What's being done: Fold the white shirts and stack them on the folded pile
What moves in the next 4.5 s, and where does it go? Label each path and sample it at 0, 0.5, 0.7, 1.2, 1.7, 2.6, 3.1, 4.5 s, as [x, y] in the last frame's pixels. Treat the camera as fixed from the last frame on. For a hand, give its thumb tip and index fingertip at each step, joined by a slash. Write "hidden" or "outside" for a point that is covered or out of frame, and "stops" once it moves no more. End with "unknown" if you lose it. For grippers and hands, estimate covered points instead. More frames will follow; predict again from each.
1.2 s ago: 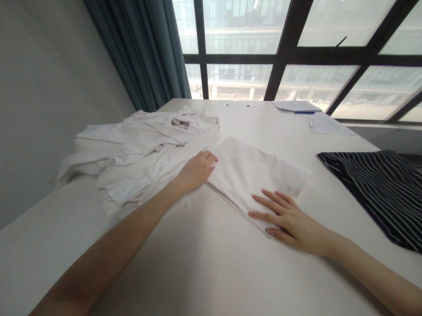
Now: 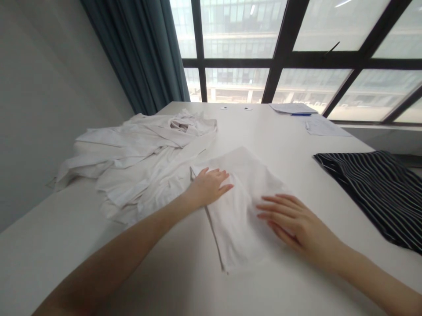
folded white shirt: [243, 202] [243, 201] [238, 206] [238, 205] [237, 205] [231, 207] [230, 206] [227, 205]
left hand: [231, 186]/[230, 176] [236, 203]/[232, 177] [228, 208]/[231, 180] [244, 236]/[249, 208] [248, 282]/[270, 254] [265, 310]/[288, 278] [271, 291]/[294, 273] outside/[289, 288]
right hand: [270, 225]/[256, 220] [274, 212]/[270, 190] [272, 236]/[268, 208] [272, 205]/[258, 196] [256, 180]/[247, 171] [248, 175]/[243, 163] [255, 159]/[249, 157] [258, 160]/[257, 162]

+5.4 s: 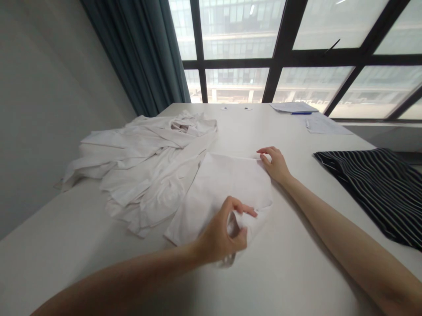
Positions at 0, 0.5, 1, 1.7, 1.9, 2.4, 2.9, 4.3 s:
folded white shirt: [226, 195] [224, 194] [224, 194] [224, 193] [224, 193] [228, 208] [229, 207] [233, 212]
left hand: [242, 232]/[244, 217] [234, 214]/[231, 193] [232, 192]/[232, 199] [242, 204]/[231, 204] [239, 201]/[224, 206] [271, 296]/[267, 273] [265, 310]/[287, 281] [229, 205]/[228, 181]
right hand: [261, 155]/[256, 154] [261, 239]/[248, 220] [245, 213]/[251, 215] [246, 215]/[246, 216] [252, 222]/[243, 217] [255, 188]/[249, 188] [244, 176]/[239, 165] [246, 174]/[243, 163]

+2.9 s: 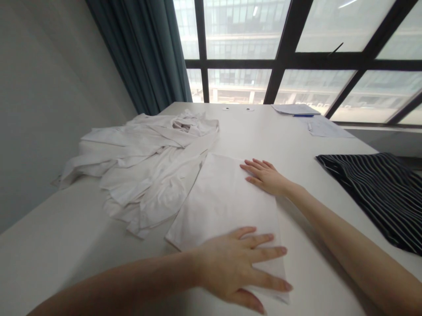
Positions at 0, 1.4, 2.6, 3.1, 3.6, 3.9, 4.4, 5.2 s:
folded white shirt: [231, 209] [234, 213] [239, 219] [239, 219] [240, 220] [239, 219] [236, 200] [237, 198]
left hand: outside/[289, 287] [230, 206]/[230, 182] [225, 194]/[221, 176] [233, 178]/[229, 163] [225, 179]/[221, 163] [224, 178]/[219, 163] [221, 167]/[215, 154] [216, 165]/[217, 157]
right hand: [246, 177]/[240, 166] [248, 175]/[244, 164] [249, 174]/[246, 163] [248, 174]/[248, 162] [249, 173]/[251, 161] [259, 165]/[261, 157] [239, 187]/[231, 176] [240, 264]/[219, 233]

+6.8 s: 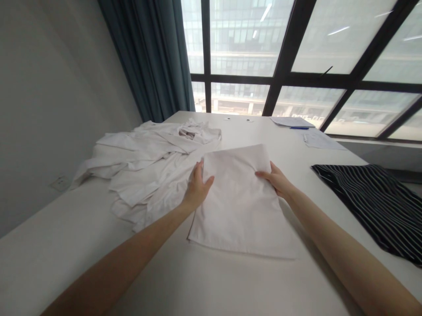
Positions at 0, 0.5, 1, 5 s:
folded white shirt: [239, 200] [239, 198] [238, 199] [397, 202]
left hand: [212, 176]/[203, 161] [212, 172]/[211, 166] [212, 173]/[210, 165] [222, 182]/[225, 184]
right hand: [256, 174]/[258, 163] [260, 171]/[258, 165] [260, 162]/[258, 163] [325, 184]/[322, 175]

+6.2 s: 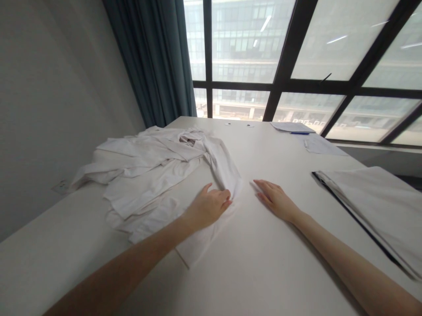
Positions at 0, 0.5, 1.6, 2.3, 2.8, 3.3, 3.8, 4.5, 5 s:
white button-up shirt: [194, 162] [192, 162] [213, 175] [236, 162] [233, 182] [234, 183] [233, 184] [240, 182] [243, 196]
left hand: [228, 200]/[227, 200] [181, 157]/[183, 150] [256, 228]/[264, 219] [165, 169]/[172, 163] [142, 163]/[143, 154] [205, 190]/[216, 183] [206, 174]/[209, 179] [215, 188]/[216, 183] [223, 233]/[232, 236]
right hand: [259, 193]/[252, 182] [258, 193]/[253, 184] [264, 186]/[256, 183] [318, 163]/[318, 156] [343, 169]/[338, 164] [256, 205]/[249, 197] [260, 190]/[256, 194] [277, 172]/[276, 175] [281, 199]/[282, 213]

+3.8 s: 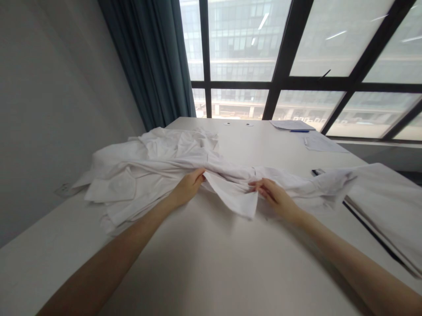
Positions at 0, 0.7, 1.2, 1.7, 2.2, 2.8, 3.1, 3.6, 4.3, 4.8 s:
white button-up shirt: [232, 184] [239, 182] [243, 197] [241, 197] [241, 199] [238, 207] [237, 210] [237, 211] [243, 230] [244, 231]
left hand: [205, 175]/[208, 180] [214, 189]/[215, 184] [222, 234]/[232, 236] [199, 188]/[205, 176] [201, 193]/[202, 192] [200, 246]/[208, 257] [195, 196]/[198, 197] [190, 186]/[184, 187] [167, 220]/[159, 226] [196, 159]/[197, 160]
right hand: [259, 189]/[255, 194] [276, 171]/[275, 174] [280, 199]/[282, 212] [247, 238]/[231, 213] [260, 232]/[242, 234] [255, 215]/[247, 213] [259, 248]/[260, 244] [282, 252]/[269, 247] [314, 277]/[311, 281] [283, 171]/[284, 163]

